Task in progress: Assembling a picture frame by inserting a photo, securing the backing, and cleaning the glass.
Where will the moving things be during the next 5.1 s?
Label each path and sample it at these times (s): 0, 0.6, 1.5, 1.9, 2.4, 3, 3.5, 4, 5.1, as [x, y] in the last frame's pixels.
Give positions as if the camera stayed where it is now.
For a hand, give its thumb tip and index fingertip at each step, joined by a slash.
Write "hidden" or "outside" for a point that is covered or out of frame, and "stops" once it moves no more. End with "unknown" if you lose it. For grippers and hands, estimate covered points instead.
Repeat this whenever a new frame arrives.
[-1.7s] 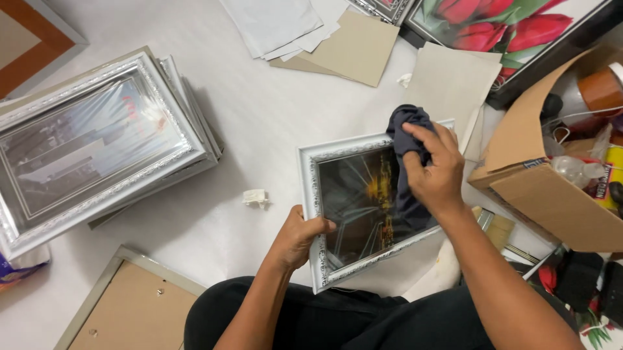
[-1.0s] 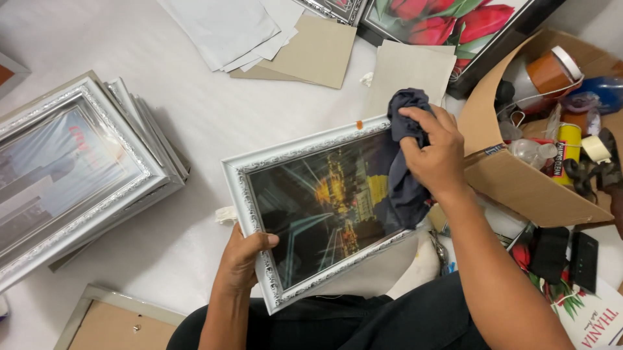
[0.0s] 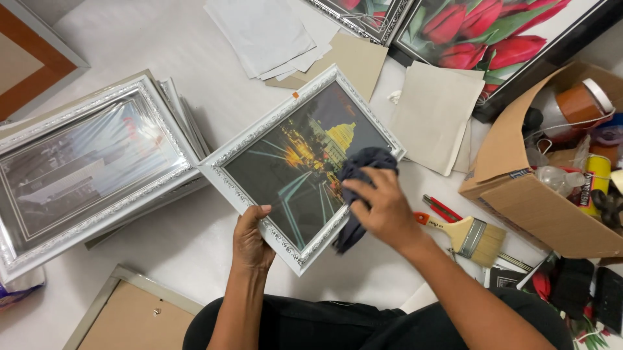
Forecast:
white frame with night dome picture: [302, 165] [303, 165] [380, 196] [320, 333] outside outside outside outside outside
dark navy cloth: [365, 180] [384, 173] stops
left hand: [263, 217]/[263, 204] [234, 216]/[240, 204] [246, 285]/[248, 257] outside outside outside outside outside outside
right hand: [359, 199]/[345, 184] [430, 168]/[417, 154] [424, 196]/[420, 180] [387, 271]/[376, 256] [277, 326]/[255, 292] [314, 313]/[304, 289] [313, 311]/[304, 294] [315, 313]/[305, 297] outside/[48, 343]

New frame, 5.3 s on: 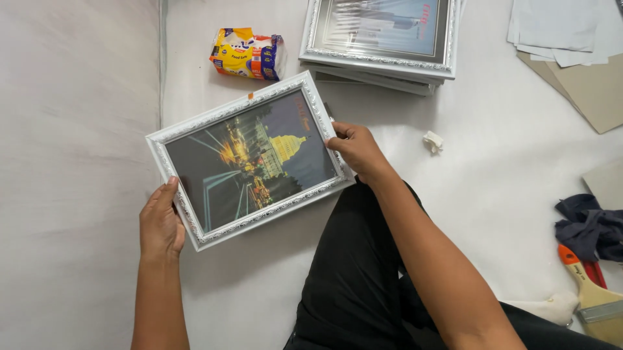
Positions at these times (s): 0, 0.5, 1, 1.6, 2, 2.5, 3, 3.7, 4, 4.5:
white frame with night dome picture: [251, 160] [268, 165] [276, 172] [277, 175] [278, 177] [289, 174] stops
white frame with skyscraper picture: [382, 25] [382, 25] [382, 25] [382, 25] [382, 25] [382, 25] [385, 29] [381, 36] [397, 37] [551, 136]
left hand: [173, 178]/[174, 188] [214, 185]/[207, 183] [226, 188]/[214, 188] [227, 194]/[217, 192] [228, 195]/[217, 192] [285, 109]/[279, 99] [312, 44]/[302, 42] [316, 33]/[304, 50] [340, 39]/[323, 62] [466, 116]/[453, 130]
right hand: [324, 144]/[324, 127] [327, 150]/[327, 136] [335, 156]/[338, 146] [336, 158]/[342, 148] [335, 162]/[341, 155] [403, 113]/[409, 104] [440, 67]/[454, 70] [437, 69]/[450, 70] [462, 66]/[465, 71] outside

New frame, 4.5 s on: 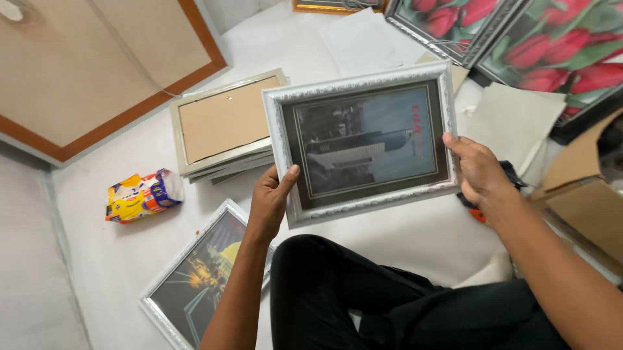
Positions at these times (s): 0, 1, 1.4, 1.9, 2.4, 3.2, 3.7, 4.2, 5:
dark navy cloth: [508, 177] [486, 177] [472, 174] [444, 183] [407, 188] [450, 180] [394, 126] [486, 147] [396, 159]
white frame with skyscraper picture: [362, 143] [400, 167] [400, 163] [392, 163] [398, 163] [407, 162] [431, 157] [419, 150] [438, 161]
left hand: [294, 163]/[296, 175] [358, 167]/[350, 168] [362, 166]/[354, 166] [361, 167]/[353, 168] [368, 162]/[362, 167] [388, 161]/[382, 173] [387, 175]/[385, 177] [384, 167]/[378, 167] [365, 157]/[380, 172]
right hand: [441, 133]/[440, 139] [476, 196]/[492, 169] [487, 178]/[483, 172] [424, 194]/[432, 179] [392, 202]/[394, 176] [443, 181]/[447, 160] [384, 142]/[380, 121] [493, 129]/[489, 108] [380, 161]/[371, 133]

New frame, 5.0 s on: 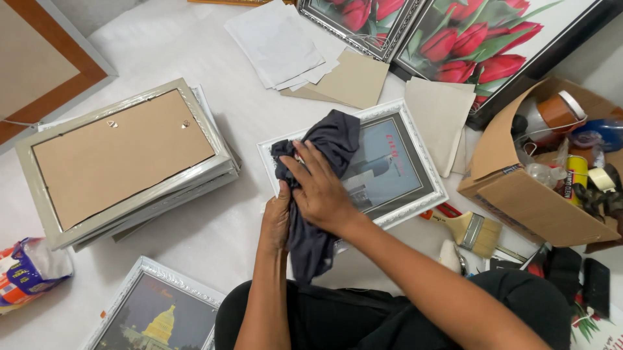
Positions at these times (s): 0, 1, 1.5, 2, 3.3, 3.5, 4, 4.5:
dark navy cloth: [316, 180] [385, 185] [350, 148] [428, 213] [454, 168] stops
white frame with skyscraper picture: [358, 175] [331, 177] [332, 186] [334, 189] [338, 171] [331, 157] [342, 173] [334, 182]
left hand: [283, 179]/[302, 191] [277, 175]/[294, 187] [271, 175]/[294, 188] [274, 178]/[294, 192] [257, 178]/[262, 181] [251, 174]/[254, 167] [237, 183]/[252, 169] [277, 191]/[271, 203]
right hand: [300, 182]/[284, 154] [357, 210]/[349, 183] [338, 149]/[327, 125] [438, 203]/[419, 190] [404, 157]/[401, 160] [407, 158]/[405, 156] [417, 162]/[403, 161] [395, 189]/[385, 171]

